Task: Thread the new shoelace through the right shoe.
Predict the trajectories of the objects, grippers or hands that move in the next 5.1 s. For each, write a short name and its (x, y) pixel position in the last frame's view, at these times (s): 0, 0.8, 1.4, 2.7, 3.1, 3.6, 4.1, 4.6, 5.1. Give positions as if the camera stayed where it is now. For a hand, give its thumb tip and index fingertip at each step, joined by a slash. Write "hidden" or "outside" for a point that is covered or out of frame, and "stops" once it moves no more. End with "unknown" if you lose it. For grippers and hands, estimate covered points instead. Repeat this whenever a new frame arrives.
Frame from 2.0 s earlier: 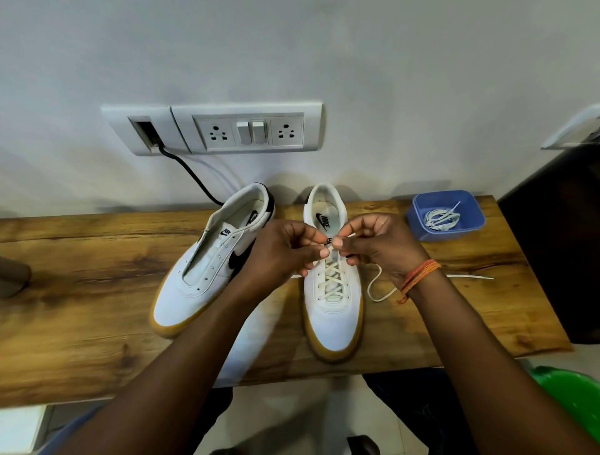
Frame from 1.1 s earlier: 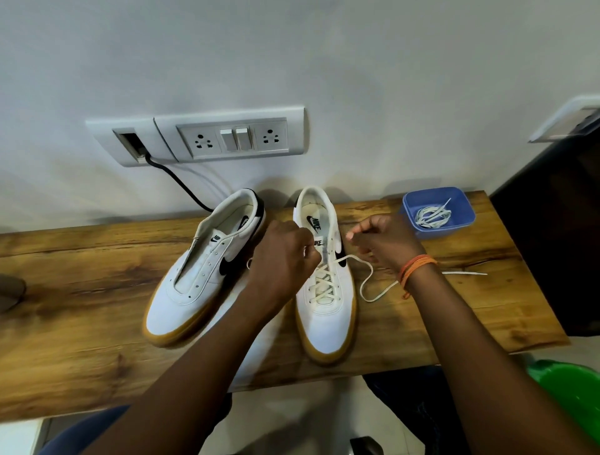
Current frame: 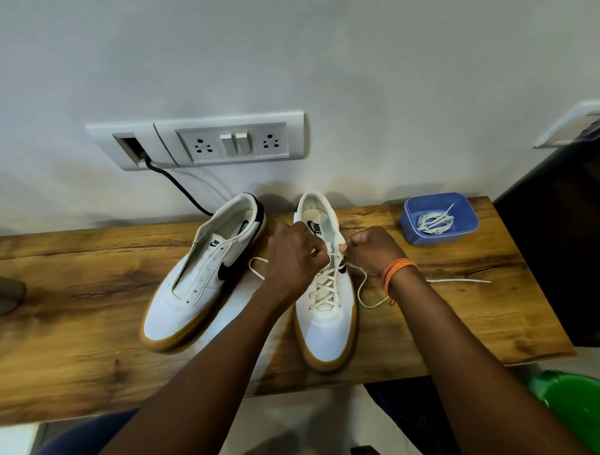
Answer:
white shoelace: (327, 272) (330, 272) (338, 265) (331, 270) (329, 272) (328, 272) (332, 270) (337, 276) (356, 271)
left hand: (322, 253)/(322, 258) (329, 251)/(331, 256) (312, 279)/(317, 257) (315, 321)/(321, 291) (315, 317)/(325, 286) (316, 310)/(328, 282) (320, 305)/(325, 284) (321, 284)/(319, 286) (351, 290)/(357, 257)
right hand: (340, 247)/(339, 252) (335, 249)/(334, 252) (411, 229)/(412, 232) (378, 246)/(378, 240) (360, 248)/(358, 255) (344, 251)/(350, 257) (369, 269)/(369, 263) (347, 273)/(350, 285) (360, 223)/(351, 236)

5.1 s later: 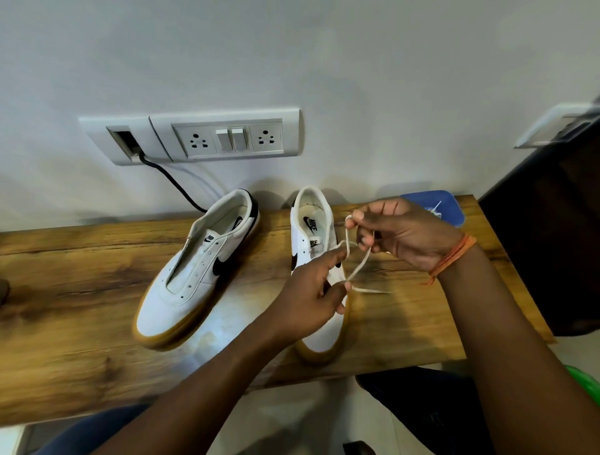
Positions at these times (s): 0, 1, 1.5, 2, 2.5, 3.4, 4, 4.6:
white shoelace: (352, 263) (337, 265) (342, 264) (326, 266) (320, 267) (314, 272) (313, 273) (315, 268)
left hand: (347, 281)/(351, 250) (328, 250)/(336, 244) (345, 297)/(326, 312) (288, 248)/(295, 247) (292, 254)/(298, 249) (298, 257)/(301, 250) (283, 246)/(281, 261) (282, 241)/(280, 264)
right hand: (356, 215)/(346, 228) (345, 225)/(339, 244) (374, 181)/(376, 200) (326, 241)/(319, 228) (318, 244)/(318, 240) (308, 261)/(308, 251) (305, 259)/(306, 254) (313, 240)/(299, 230)

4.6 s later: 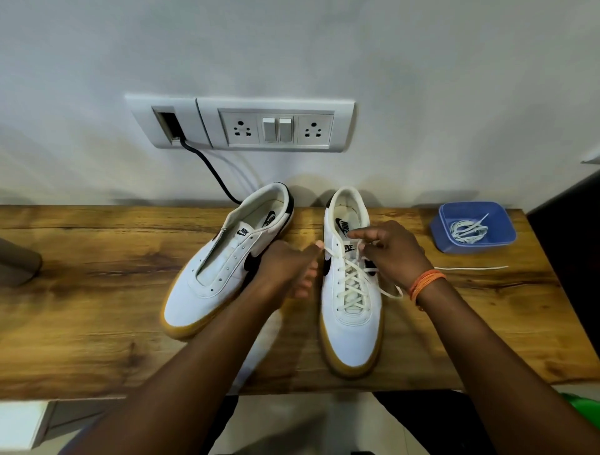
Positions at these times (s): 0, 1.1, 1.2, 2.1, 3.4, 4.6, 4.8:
white shoelace: (352, 274) (347, 265) (348, 264) (351, 259) (348, 266) (383, 267) (386, 269)
left hand: (320, 242)/(314, 266) (293, 178)/(296, 188) (288, 179)/(293, 187) (323, 224)/(330, 230) (315, 240)/(315, 249) (441, 317)/(449, 272) (432, 326)/(439, 288)
right hand: (352, 244)/(338, 232) (326, 241)/(326, 236) (331, 247)/(328, 239) (343, 212)/(335, 209) (366, 244)/(353, 234) (524, 196)/(507, 197) (585, 192)/(523, 185)

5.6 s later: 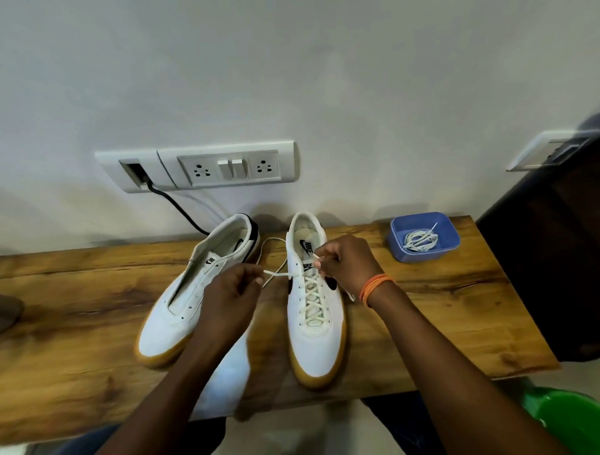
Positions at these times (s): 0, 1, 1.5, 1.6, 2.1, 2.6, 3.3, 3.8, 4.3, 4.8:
white shoelace: (310, 286) (309, 298) (309, 300) (308, 299) (308, 299) (304, 293) (304, 293) stops
white sneaker with laces: (314, 302) (311, 313) (313, 314) (312, 313) (312, 315) (314, 314) (314, 315) (315, 315) (315, 315) (314, 307)
left hand: (260, 279)/(265, 269) (283, 280)/(299, 270) (286, 284)/(296, 269) (288, 283)/(296, 270) (283, 272)/(288, 276) (248, 240)/(251, 241) (238, 220)/(244, 234) (285, 256)/(282, 269) (301, 283)/(291, 292) (281, 246)/(287, 238)
right hand: (315, 263)/(314, 262) (299, 279)/(298, 276) (306, 286)/(315, 221) (306, 287)/(313, 220) (300, 282)/(295, 241) (304, 274)/(295, 257) (306, 272)/(296, 257) (308, 273)/(296, 255) (315, 269)/(301, 256) (310, 259)/(296, 238)

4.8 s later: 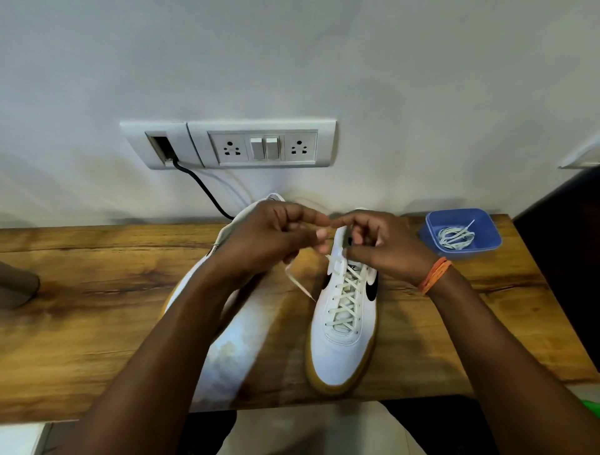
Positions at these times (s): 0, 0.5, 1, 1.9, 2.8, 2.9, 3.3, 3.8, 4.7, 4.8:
white shoelace: (346, 284) (350, 271) (355, 269) (352, 257) (333, 266) (333, 269) (336, 271) (347, 280) (351, 289) (350, 289)
left hand: (322, 235)/(328, 227) (310, 263)/(321, 234) (310, 275)/(311, 274) (350, 229)/(349, 246) (291, 214)/(287, 217) (286, 207)/(281, 215) (279, 203)/(271, 208) (330, 259)/(322, 229) (353, 257)/(352, 254) (348, 261)/(350, 257)
right hand: (347, 251)/(333, 227) (413, 174)/(402, 180) (412, 172)/(407, 184) (431, 144)/(425, 161) (408, 205)/(401, 206) (403, 212)/(399, 212) (399, 224)/(397, 221) (367, 258)/(358, 252) (358, 260)/(366, 237) (355, 259)/(364, 239)

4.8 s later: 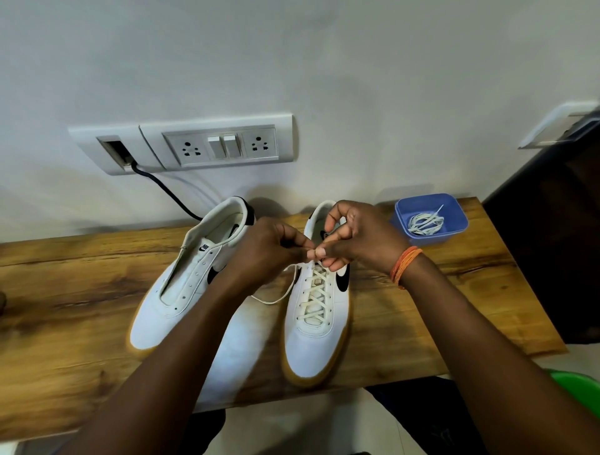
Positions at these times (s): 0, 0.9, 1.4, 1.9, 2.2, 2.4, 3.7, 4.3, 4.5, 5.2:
left hand: (313, 255)/(314, 250) (325, 250)/(323, 253) (316, 253)/(318, 254) (321, 257)/(318, 263) (321, 257)/(322, 262) (319, 256)/(317, 262) (329, 258)/(332, 258) (329, 262)/(333, 260) (323, 267)/(329, 259) (307, 333)/(297, 290)
right hand: (318, 252)/(327, 231) (356, 252)/(348, 258) (352, 253)/(346, 259) (351, 257)/(345, 260) (351, 257)/(345, 259) (343, 267)/(345, 262) (347, 267)/(344, 265) (336, 264)/(343, 265) (370, 258)/(371, 256) (336, 264)/(335, 261)

